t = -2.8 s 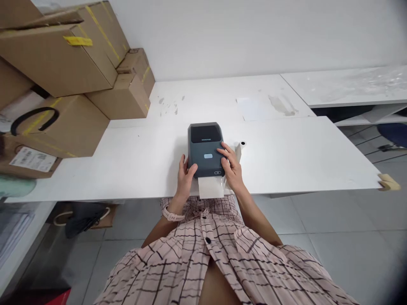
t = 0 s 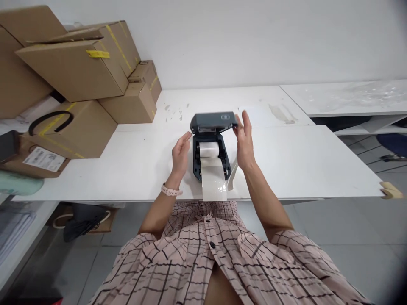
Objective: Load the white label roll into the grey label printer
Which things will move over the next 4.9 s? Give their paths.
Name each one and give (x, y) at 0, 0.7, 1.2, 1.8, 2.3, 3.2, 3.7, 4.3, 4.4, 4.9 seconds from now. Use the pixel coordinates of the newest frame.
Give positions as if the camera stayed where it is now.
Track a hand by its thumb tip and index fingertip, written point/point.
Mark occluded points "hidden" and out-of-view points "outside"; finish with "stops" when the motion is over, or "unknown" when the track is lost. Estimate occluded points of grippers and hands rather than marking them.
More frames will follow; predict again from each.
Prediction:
grey label printer: (211, 147) (210, 138) stops
large white label roll: (209, 150) (207, 149) (216, 144) (233, 132) (230, 135) stops
small white paper roll: (245, 151) (245, 151) (245, 151) (245, 151) (244, 151) (208, 154) stops
left hand: (189, 142)/(190, 133) (196, 155)/(197, 153) (196, 155)/(197, 151) (196, 156)/(197, 151) (195, 155)/(197, 150) (197, 155)/(198, 149) (199, 154)/(197, 147) (200, 153)/(197, 147) stops
right hand: (240, 132)/(244, 111) (207, 155)/(197, 134) (218, 156)/(203, 127) (230, 138)/(227, 118) (245, 157)/(241, 145) (206, 158)/(200, 153) (213, 181)/(208, 168) (210, 184)/(206, 171) (210, 185)/(206, 172) (233, 124)/(231, 105)

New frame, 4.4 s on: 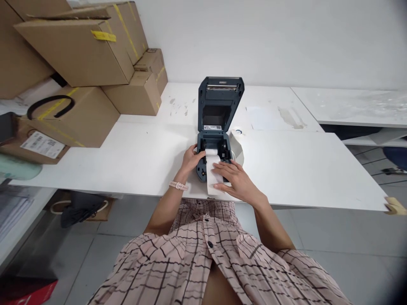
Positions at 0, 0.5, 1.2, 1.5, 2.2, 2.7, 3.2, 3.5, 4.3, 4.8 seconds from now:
grey label printer: (215, 134) (216, 133) (216, 134) (217, 132) (217, 132) (217, 132) (217, 132) (217, 132) (217, 132) (216, 150)
left hand: (205, 151)/(201, 145) (208, 150)/(202, 145) (203, 152)/(205, 137) (205, 151)/(220, 143) (204, 156)/(227, 154) (205, 156)/(228, 155) (206, 158)/(227, 156) (207, 156)/(225, 154) (215, 187)/(221, 183) (192, 171)/(190, 156)
right hand: (213, 186)/(210, 171) (244, 124)/(244, 104) (230, 138)/(236, 128) (221, 143)/(231, 127) (237, 185)/(235, 173) (224, 190)/(211, 172) (220, 188)/(211, 173) (216, 190)/(210, 172) (255, 120)/(251, 99) (245, 140)/(229, 129)

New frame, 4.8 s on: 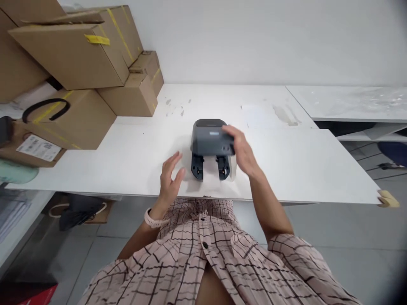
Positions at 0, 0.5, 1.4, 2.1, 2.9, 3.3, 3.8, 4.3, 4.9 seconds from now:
grey label printer: (211, 148) (210, 152) (211, 151) (211, 151) (210, 134) stops
small white paper roll: (208, 151) (208, 151) (208, 151) (208, 151) (208, 151) (209, 150) (209, 154) (257, 157) (252, 158)
left hand: (186, 169)/(185, 155) (205, 155)/(192, 142) (211, 184)/(212, 192) (199, 177)/(194, 190) (205, 151)/(195, 134) (202, 152)/(195, 134) (197, 153)/(195, 134) stops
right hand: (236, 137)/(221, 127) (219, 163)/(214, 149) (215, 169)/(210, 157) (213, 173)/(211, 163) (233, 97)/(239, 73) (210, 146)/(208, 148) (212, 156)/(201, 152) (256, 162)/(254, 156) (237, 145)/(235, 127)

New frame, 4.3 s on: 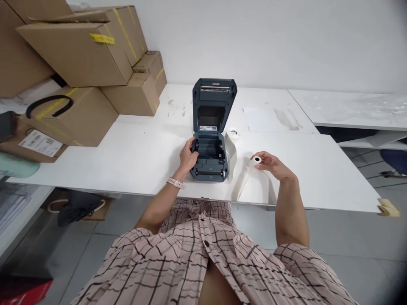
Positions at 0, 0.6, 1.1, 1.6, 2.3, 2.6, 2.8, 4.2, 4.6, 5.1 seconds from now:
grey label printer: (211, 134) (211, 134) (210, 134) (210, 135) (210, 135) (209, 134) (209, 134) (209, 134) (210, 134) (208, 150)
large white label roll: (232, 136) (235, 137) (228, 135) (207, 147) stops
left hand: (196, 154)/(195, 137) (196, 155)/(195, 136) (196, 155)/(195, 136) (197, 155)/(194, 136) (197, 154)/(195, 138) (196, 152)/(196, 137) (210, 160)/(214, 152) (219, 189)/(220, 165) (220, 190)/(219, 166) (209, 205)/(217, 196)
right hand: (255, 166)/(254, 159) (237, 148)/(236, 129) (226, 144)/(223, 130) (205, 157)/(201, 143) (210, 183)/(205, 170) (206, 183)/(202, 168) (204, 183)/(201, 166) (226, 176)/(222, 160) (225, 85)/(224, 70) (227, 138)/(216, 128)

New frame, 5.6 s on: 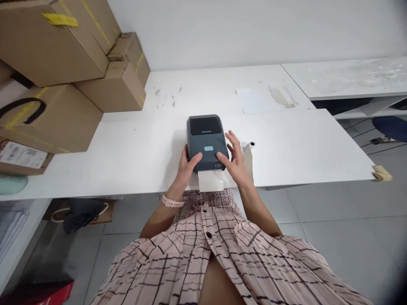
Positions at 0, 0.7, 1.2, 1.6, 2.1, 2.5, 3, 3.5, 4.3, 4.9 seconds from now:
grey label printer: (207, 144) (207, 143) (207, 142) (207, 142) (208, 143) (208, 144) (208, 136) (204, 124) (203, 119) (205, 122)
large white label roll: (204, 138) (204, 138) (204, 138) (204, 138) (204, 138) (204, 138) (204, 138) (204, 138) (216, 131) (232, 123)
left hand: (201, 152)/(187, 139) (207, 177)/(202, 184) (209, 175)/(202, 188) (190, 165)/(184, 154) (190, 162)/(186, 148) (187, 163)/(185, 148) (187, 134)/(178, 118) (194, 145)/(188, 129) stops
right hand: (217, 153)/(222, 136) (217, 153)/(225, 136) (216, 155)/(222, 136) (205, 159)/(202, 151) (230, 156)/(227, 144) (235, 156)/(230, 142) (237, 121)/(239, 99) (210, 85)/(225, 56) (218, 145)/(202, 112) (233, 128)/(237, 109)

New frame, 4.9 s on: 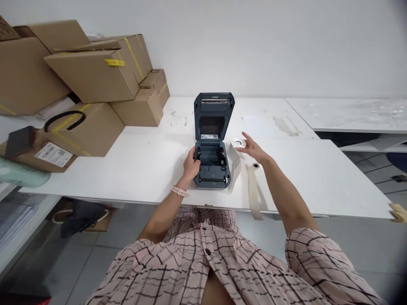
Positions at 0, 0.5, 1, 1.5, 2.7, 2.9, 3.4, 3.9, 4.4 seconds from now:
grey label printer: (212, 141) (212, 141) (213, 141) (213, 142) (213, 141) (212, 141) (212, 156) (212, 160) (212, 160)
small white paper roll: (254, 168) (252, 165) (208, 158) stops
left hand: (199, 162)/(196, 146) (199, 162)/(196, 146) (199, 161)/(196, 146) (200, 161)/(197, 146) (206, 157)/(197, 144) (210, 165)/(196, 152) (186, 170)/(188, 163) (207, 168)/(194, 156) (206, 189)/(205, 198)
right hand: (238, 149)/(243, 133) (248, 169)/(246, 165) (207, 160)/(203, 153) (225, 183)/(207, 173) (224, 201)/(211, 184) (241, 116)/(242, 94) (237, 149)/(223, 137) (223, 174)/(215, 168) (226, 174)/(216, 165)

